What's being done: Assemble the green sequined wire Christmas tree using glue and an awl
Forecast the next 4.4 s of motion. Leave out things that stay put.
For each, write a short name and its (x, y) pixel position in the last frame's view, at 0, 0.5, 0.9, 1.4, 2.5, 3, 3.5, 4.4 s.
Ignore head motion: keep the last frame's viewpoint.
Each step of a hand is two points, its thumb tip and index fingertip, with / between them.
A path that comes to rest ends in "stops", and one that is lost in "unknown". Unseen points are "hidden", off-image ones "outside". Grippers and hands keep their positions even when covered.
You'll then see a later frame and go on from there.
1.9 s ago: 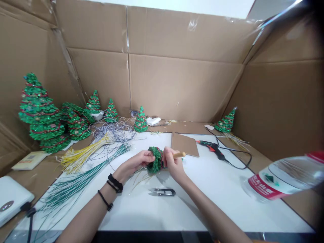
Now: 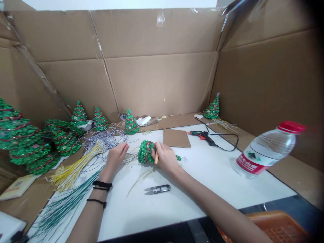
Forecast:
wooden-handled awl: (156, 158) (158, 156) (161, 152) (163, 141) (149, 142) stops
left hand: (128, 147)/(127, 151) (136, 149)/(139, 151) (143, 151)/(147, 150) (145, 151)/(150, 151) (148, 153)/(151, 151) stops
right hand: (153, 149)/(154, 150) (154, 148)/(155, 150) (155, 146)/(155, 147) (162, 135)/(158, 126) (147, 143)/(148, 147) stops

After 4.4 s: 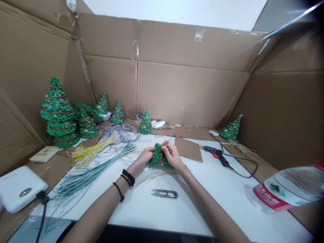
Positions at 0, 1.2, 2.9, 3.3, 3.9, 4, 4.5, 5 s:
green sequined wire Christmas tree: (159, 157) (158, 158) (167, 161) (161, 157) stops
wooden-handled awl: (166, 144) (164, 145) hidden (218, 162) (168, 146) (166, 147) stops
left hand: (161, 154)/(164, 151) (158, 155)/(162, 153) (162, 158)/(161, 161) (161, 156)/(163, 154) (162, 158)/(164, 155) stops

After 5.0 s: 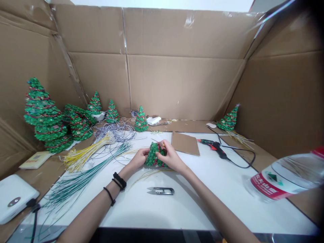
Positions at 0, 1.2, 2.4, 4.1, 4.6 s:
green sequined wire Christmas tree: (156, 156) (162, 163) (162, 162) (154, 163) (154, 163)
wooden-handled awl: (162, 146) (169, 140) (169, 146) (161, 150) (161, 149)
left hand: (155, 157)/(159, 155) (153, 154)/(157, 149) (157, 149)/(158, 155) (144, 147)/(141, 155) (144, 142)/(140, 150)
right hand: (158, 153)/(162, 150) (167, 142)/(165, 148) (166, 143)/(164, 147) (158, 150)/(157, 154) (156, 150)/(156, 154)

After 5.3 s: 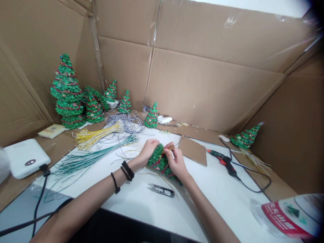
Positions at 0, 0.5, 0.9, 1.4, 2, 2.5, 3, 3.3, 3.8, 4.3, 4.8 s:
green sequined wire Christmas tree: (161, 161) (160, 161) (160, 161) (160, 161) (164, 159) (163, 159) (162, 161) (162, 161) (162, 161) (163, 158) (168, 151)
wooden-handled awl: (170, 148) (169, 148) (170, 150) (168, 153) (175, 146) (170, 146) (168, 149) (165, 150) (164, 155) (168, 149) (186, 148)
left hand: (160, 142)/(156, 147) (161, 143)/(157, 148) (161, 143)/(157, 148) (161, 144)/(156, 148) (164, 137)/(158, 144) (154, 136)/(146, 140) (161, 148)/(160, 153) (156, 156)/(158, 158) (155, 158)/(158, 158) (157, 154)/(155, 156) (160, 144)/(154, 149)
right hand: (165, 148)/(164, 153) (164, 148)/(164, 154) (165, 150)/(163, 155) (163, 151)/(163, 157) (170, 144)/(166, 145) (166, 144)/(162, 145) (164, 147)/(160, 146) (161, 150)/(158, 148) (160, 152)/(157, 151) (164, 149)/(161, 146) (181, 143)/(176, 142)

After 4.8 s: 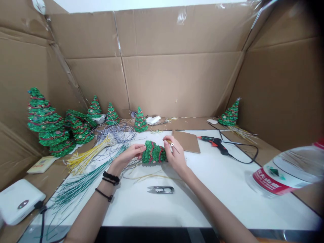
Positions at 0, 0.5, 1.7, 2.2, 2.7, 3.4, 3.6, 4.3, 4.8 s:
wooden-handled awl: (171, 144) (169, 149) hidden hidden (186, 139) (174, 146) stops
pale yellow wire strip: (151, 177) (151, 177) hidden (144, 184) (171, 162) (160, 165) (155, 165) (156, 161) (164, 144)
left hand: (148, 148)/(145, 154) (142, 141)/(140, 149) unknown
right hand: (166, 142)/(162, 141) (163, 142)/(160, 148) unknown

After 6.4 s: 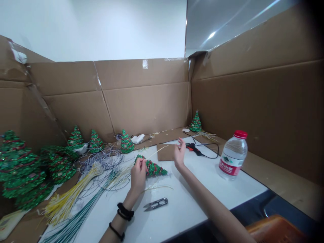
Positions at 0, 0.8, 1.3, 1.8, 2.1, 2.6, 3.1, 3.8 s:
green sequined wire Christmas tree: (152, 169) (152, 169) (152, 169) (142, 168) (140, 168) (144, 168) (146, 168) (147, 167)
pale yellow wire strip: (156, 153) (148, 162) (155, 168) (153, 166) (152, 166) (153, 165) (153, 166) (158, 164)
left hand: (145, 160)/(146, 164) (145, 159)/(146, 169) (122, 156)/(124, 167) (124, 161)/(127, 164) (135, 165)/(135, 172) (142, 169)/(145, 170) (148, 168)/(149, 169) (145, 168)/(148, 168)
right hand: (176, 144)/(177, 138) (150, 160)/(150, 166) (154, 163)/(155, 165) (153, 164)/(154, 166) (154, 165)/(154, 167) (160, 164)/(151, 158) (160, 165)/(150, 149) (165, 153)/(158, 143)

